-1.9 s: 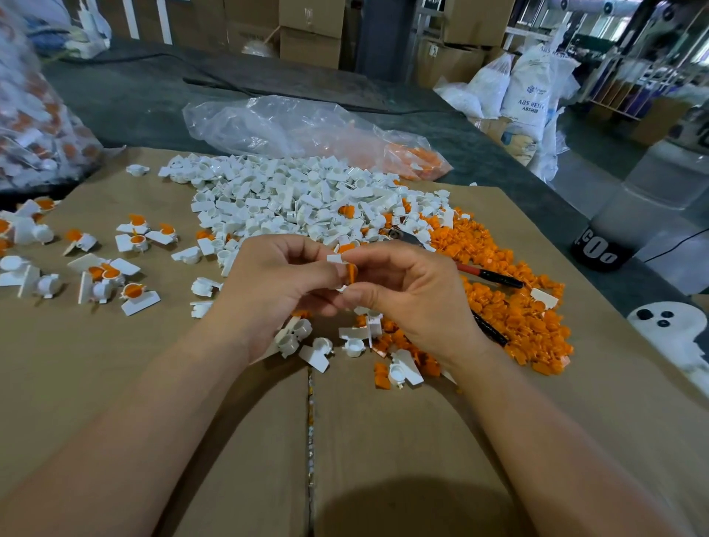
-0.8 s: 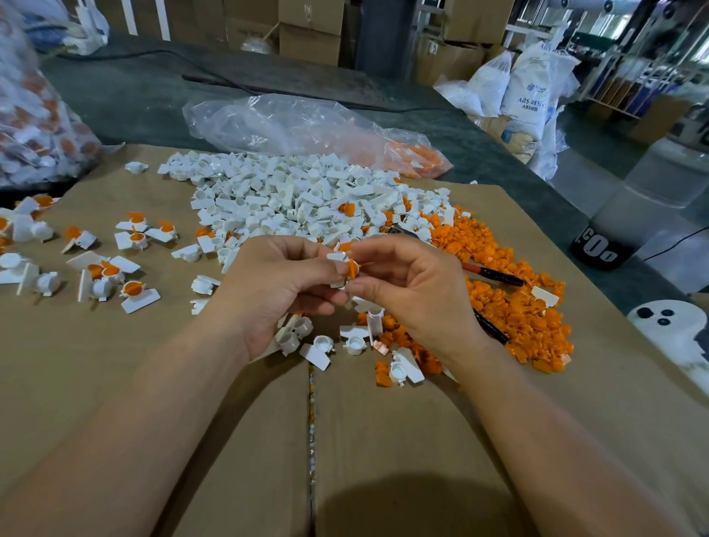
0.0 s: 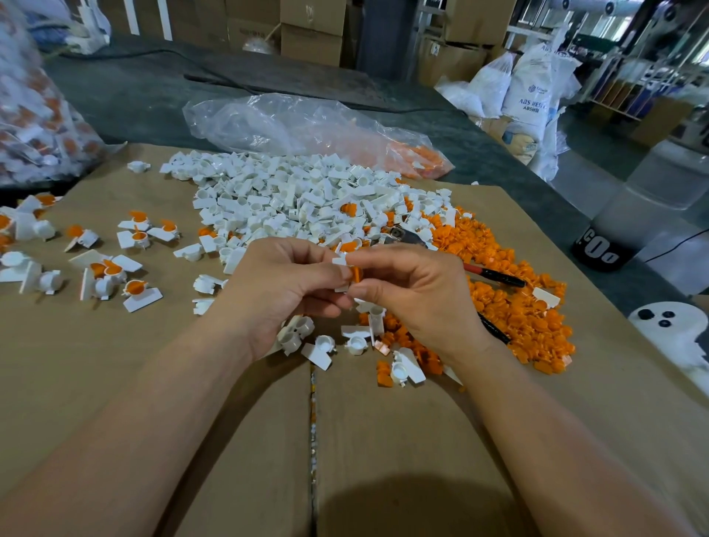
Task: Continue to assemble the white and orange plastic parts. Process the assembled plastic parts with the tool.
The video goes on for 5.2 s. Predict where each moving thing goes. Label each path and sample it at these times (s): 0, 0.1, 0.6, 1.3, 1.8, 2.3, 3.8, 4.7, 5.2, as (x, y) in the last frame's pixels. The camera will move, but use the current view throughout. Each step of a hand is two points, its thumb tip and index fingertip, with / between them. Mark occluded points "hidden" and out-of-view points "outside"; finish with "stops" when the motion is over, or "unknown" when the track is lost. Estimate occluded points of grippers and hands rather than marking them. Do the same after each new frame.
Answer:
pliers with red and black handles: (449, 264) (449, 264) (449, 264) (427, 270) (440, 235) (451, 219) (388, 269) (374, 272) (416, 244)
white plastic clip with orange insert: (349, 270) (349, 271) (349, 273) (345, 267) (344, 258) (339, 252) (321, 234) (311, 237) (293, 218)
left hand: (355, 278)/(347, 276) (358, 282)/(350, 276) (352, 285)/(346, 281) (348, 277)/(340, 271) (348, 267)/(341, 263) (343, 261)/(334, 258) (328, 239)/(321, 235) (316, 244)/(309, 241) (299, 221)/(305, 226)
right hand: (350, 282)/(351, 234) (351, 285)/(353, 238) (344, 289)/(342, 248) (414, 296)/(443, 249) (444, 263)/(453, 210) (462, 251)/(450, 209) (392, 295)/(381, 281) (384, 297)/(380, 292) (397, 264)/(421, 232)

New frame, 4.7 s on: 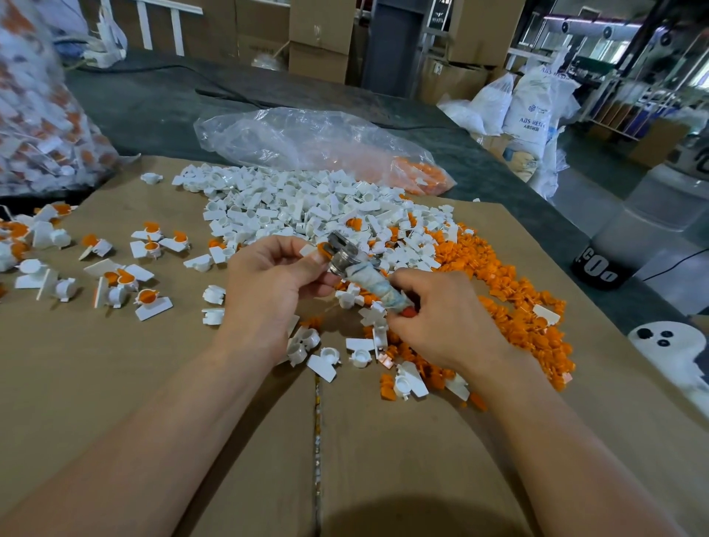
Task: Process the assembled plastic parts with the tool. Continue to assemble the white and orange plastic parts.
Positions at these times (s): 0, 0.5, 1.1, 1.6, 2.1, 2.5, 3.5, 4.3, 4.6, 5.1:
pliers with red and black handles: (380, 287) (421, 261) (443, 270) (442, 276) (439, 276) (441, 280) (484, 288) stops
white plastic clip with orange insert: (319, 251) (303, 233) (224, 246) (156, 256) stops
white plastic clip: hidden hidden hidden hidden hidden hidden (316, 288) (352, 276) (354, 280) (362, 290)
left hand: (324, 258)/(318, 255) (308, 236)/(313, 240) (185, 216)/(199, 215) (302, 266)/(300, 237) (313, 275)/(308, 271) (291, 253)/(301, 249) (321, 279)/(319, 279) (352, 267)/(365, 268) (352, 268)/(366, 268) (362, 278)/(372, 283)
right hand: (389, 311)/(384, 306) (402, 278)/(424, 248) (423, 285)/(457, 265) (416, 289)/(451, 276) (415, 284)/(452, 268) (430, 253)/(440, 240) (387, 305)/(380, 298) (370, 280)/(358, 264) (368, 281)/(364, 264) (365, 288)/(367, 282)

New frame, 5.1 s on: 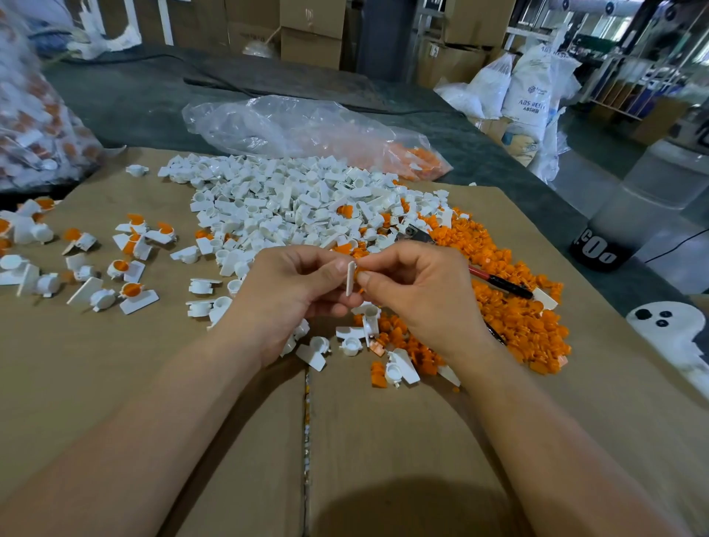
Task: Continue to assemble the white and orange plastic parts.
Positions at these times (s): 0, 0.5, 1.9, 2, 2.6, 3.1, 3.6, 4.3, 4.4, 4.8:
white plastic clip: (350, 277) (342, 264) (337, 269) (339, 269) (338, 274) (337, 266) (340, 270) stops
left hand: (350, 265)/(360, 270) (344, 256)/(356, 264) (347, 285)/(343, 276) (349, 283)/(341, 277) (348, 289)/(340, 287) (350, 284)/(338, 279) (356, 284)/(344, 282) (355, 286)/(347, 287) stops
right hand: (353, 275)/(353, 268) (352, 270)/(350, 231) (342, 289)/(339, 246) (344, 288)/(338, 246) (344, 291)/(342, 248) (347, 295)/(340, 254) (347, 290)/(343, 244) (349, 290)/(343, 245) (350, 290)/(344, 247) (350, 291)/(346, 254)

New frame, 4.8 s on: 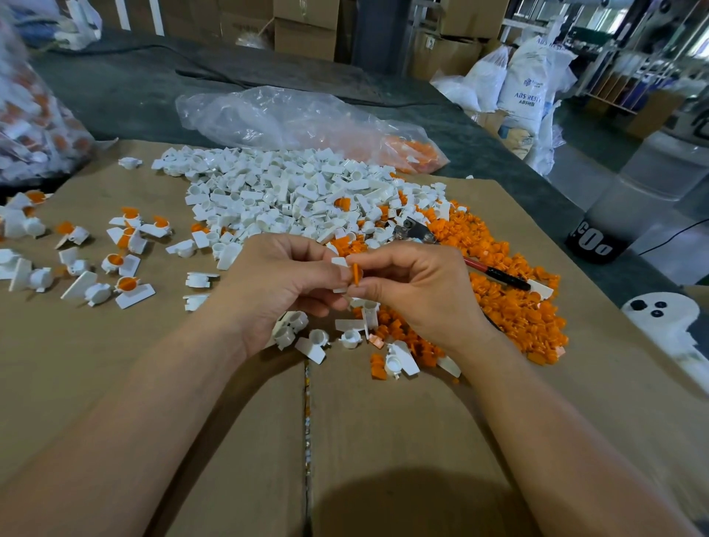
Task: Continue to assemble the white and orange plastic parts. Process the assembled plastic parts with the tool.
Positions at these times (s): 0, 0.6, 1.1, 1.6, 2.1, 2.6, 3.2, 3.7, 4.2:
pliers with red and black handles: (464, 260) (464, 260) (464, 260) (436, 256) (435, 256) (422, 229) (384, 250) (383, 259) (372, 261)
white plastic clip: (341, 266) (340, 264) (341, 265) (336, 257) (338, 258) (323, 242) (304, 216) (307, 219) (300, 226)
small orange plastic insert: (356, 272) (354, 271) (355, 272) (348, 262) (351, 264) (337, 245) (318, 215) (320, 219) (312, 224)
left hand: (352, 281)/(344, 278) (350, 277)/(342, 274) (350, 277)/(342, 274) (346, 271)/(339, 266) (349, 270)/(340, 266) (336, 250)/(327, 249) (322, 221)/(309, 220) (324, 223)/(311, 223) (312, 228)/(304, 229)
right hand: (349, 284)/(345, 246) (354, 267)/(344, 260) (354, 268)/(346, 262) (421, 269)/(460, 244) (428, 272)/(457, 251) (431, 257)/(421, 216) (392, 274)/(381, 225) (386, 285)/(367, 264) (382, 290)/(361, 267)

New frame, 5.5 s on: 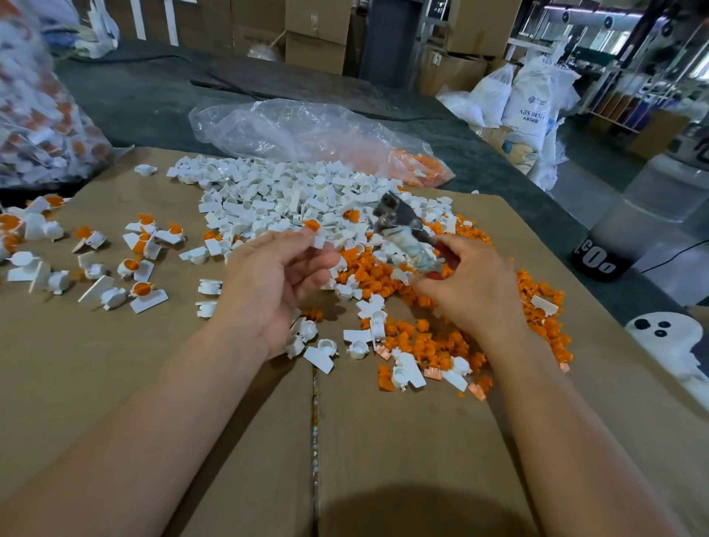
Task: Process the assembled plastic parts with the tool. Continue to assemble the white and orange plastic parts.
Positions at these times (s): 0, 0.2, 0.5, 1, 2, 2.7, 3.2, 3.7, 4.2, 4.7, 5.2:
pliers with red and black handles: (419, 248) (428, 250) (430, 259) (428, 266) (423, 271) (472, 282) stops
white plastic clip: (318, 238) (246, 213) (158, 210) hidden hidden hidden hidden hidden hidden hidden hidden
small orange plastic insert: (311, 225) (242, 205) (142, 211) hidden hidden hidden hidden hidden hidden hidden hidden
white plastic clip: hidden hidden hidden hidden (310, 260) (327, 258) (340, 266) (348, 269) (350, 275) (346, 273) (343, 272)
small orange plastic insert: hidden hidden hidden hidden hidden hidden (380, 267) (360, 270) (361, 275) (358, 275) (354, 278)
left hand: (311, 231)/(315, 233) (247, 209)/(262, 223) (167, 220)/(178, 204) (299, 245)/(303, 243) (327, 259)/(315, 244) (330, 268)/(333, 249) (344, 273)/(337, 268) (357, 287)/(349, 273) (353, 291)/(355, 281) stops
right hand: (407, 271)/(423, 239) (412, 269)/(443, 241) (408, 278)/(442, 255) (403, 279)/(442, 249) (412, 254)/(435, 232) (395, 299)/(382, 281) (378, 266)/(379, 261) (358, 272)/(358, 275) (356, 280)/(363, 282) (352, 280)/(359, 281) (350, 290)/(351, 249)

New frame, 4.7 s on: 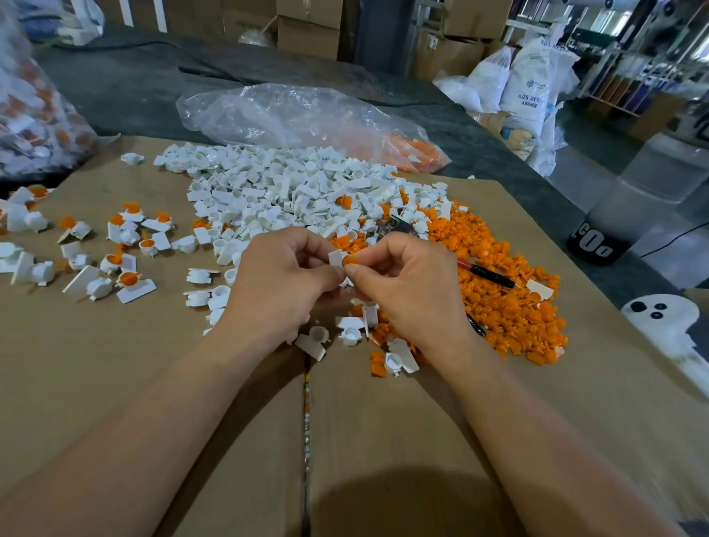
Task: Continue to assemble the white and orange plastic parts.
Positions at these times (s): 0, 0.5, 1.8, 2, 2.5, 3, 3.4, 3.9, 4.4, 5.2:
small orange plastic insert: (348, 260) (345, 264) (349, 268) (349, 262) (357, 273) stops
right hand: (342, 265)/(348, 267) (340, 276)/(341, 234) (340, 282)/(336, 236) (360, 257)/(349, 234) (355, 270)/(344, 260) (343, 285)/(335, 238) (344, 283)/(341, 230) (352, 285)/(352, 235) (346, 286)/(340, 240) (349, 280)/(346, 237)

